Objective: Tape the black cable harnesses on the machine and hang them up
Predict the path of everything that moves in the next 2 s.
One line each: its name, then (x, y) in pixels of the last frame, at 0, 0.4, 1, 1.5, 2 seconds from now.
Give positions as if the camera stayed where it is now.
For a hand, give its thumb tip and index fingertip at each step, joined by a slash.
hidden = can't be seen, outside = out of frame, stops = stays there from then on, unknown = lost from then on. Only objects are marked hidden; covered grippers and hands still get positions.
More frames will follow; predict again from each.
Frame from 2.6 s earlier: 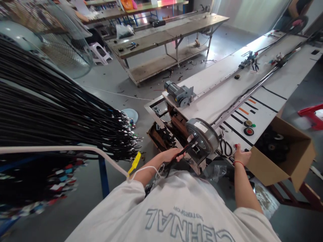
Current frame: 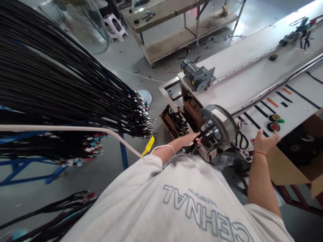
black cable harness: (255, 99) (258, 95) (258, 95) (260, 94) (264, 90)
black scissors: (241, 138) (241, 141) (241, 145) (216, 158) (243, 133)
left hand: (201, 132)/(200, 139) (208, 129)/(205, 134) (202, 122)/(198, 123) (199, 122)/(197, 123) (194, 121)/(198, 118)
right hand: (259, 130)/(271, 130) (216, 99)/(214, 104) (231, 151)/(233, 151) (215, 148)/(211, 158) (243, 134)/(244, 133)

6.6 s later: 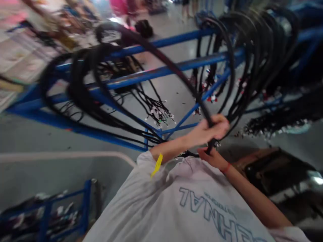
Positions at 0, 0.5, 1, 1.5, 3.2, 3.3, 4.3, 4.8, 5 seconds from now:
black cable harness: (177, 71) (151, 139) (265, 184) outside outside outside outside outside outside
right hand: (199, 151)/(198, 156) (246, 173)/(243, 173) outside outside unknown

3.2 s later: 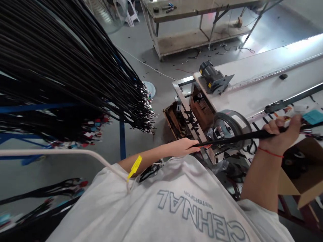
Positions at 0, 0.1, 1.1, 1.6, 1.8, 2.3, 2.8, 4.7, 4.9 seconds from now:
black cable harness: (212, 143) (214, 142) (237, 153) (232, 148) (222, 161) (214, 147) (219, 151) (249, 180) (254, 187)
left hand: (202, 151)/(198, 153) (202, 149)/(200, 154) (238, 157)/(233, 166) (233, 154)/(231, 160) (225, 155)/(225, 167) (209, 151)/(210, 160) (203, 153)/(215, 148) (228, 175)/(241, 180) (240, 181)/(238, 183)
right hand: (302, 114)/(289, 115) (302, 113)/(283, 117) (310, 151)/(271, 141) unknown

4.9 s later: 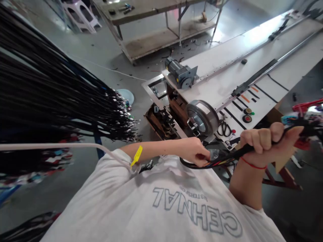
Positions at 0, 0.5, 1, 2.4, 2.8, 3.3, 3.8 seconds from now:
black cable harness: (212, 164) (228, 154) (221, 142) (187, 123) (190, 121) (189, 122) (184, 125)
left hand: (204, 163)/(203, 165) (225, 153)/(218, 164) (226, 141)/(223, 151) (179, 125)/(177, 130) (190, 116)/(188, 121) (187, 119)/(186, 125) (184, 127)/(184, 134)
right hand: (309, 130)/(274, 142) outside/(299, 141) (263, 112)/(248, 127) (203, 114)/(200, 112) (190, 128)/(191, 125) (193, 127)/(194, 126) (187, 120)/(185, 120)

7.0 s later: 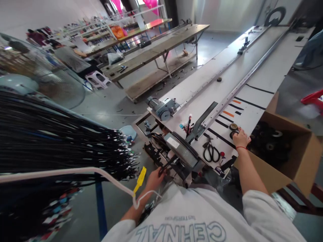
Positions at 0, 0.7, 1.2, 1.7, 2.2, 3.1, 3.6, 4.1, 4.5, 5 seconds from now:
black cable harness: (168, 165) (161, 178) (174, 161) (171, 164) (171, 160) (170, 163) (170, 164) (165, 171) (162, 173) (169, 164)
left hand: (165, 172)/(165, 173) (158, 186)/(150, 192) (173, 164)/(175, 168) (170, 163)/(172, 168) (170, 163)/(171, 165) (167, 167)/(170, 168) (167, 163)/(171, 170) (167, 181)/(165, 183) (159, 179)/(159, 184) (166, 168)/(167, 171)
right hand: (236, 133)/(239, 128) (232, 135)/(239, 132) (224, 152)/(237, 159) (226, 151)/(236, 158) (228, 151)/(237, 158) (225, 151)/(235, 159) stops

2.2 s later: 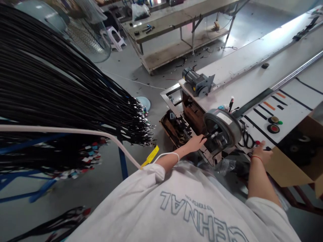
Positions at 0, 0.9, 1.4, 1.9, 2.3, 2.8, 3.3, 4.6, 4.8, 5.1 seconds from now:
black cable harness: (207, 136) (205, 139) (208, 139) (199, 145) (195, 146) (204, 139) (206, 140) (196, 143) (195, 144) (198, 144)
left hand: (206, 138)/(205, 140) (204, 141)/(204, 143) (207, 137)/(206, 145) (201, 153)/(197, 155) (193, 150)/(190, 155) (201, 142)/(200, 145) (204, 144)/(199, 150) (191, 154)/(189, 152) (188, 151)/(184, 153) (195, 147)/(192, 152)

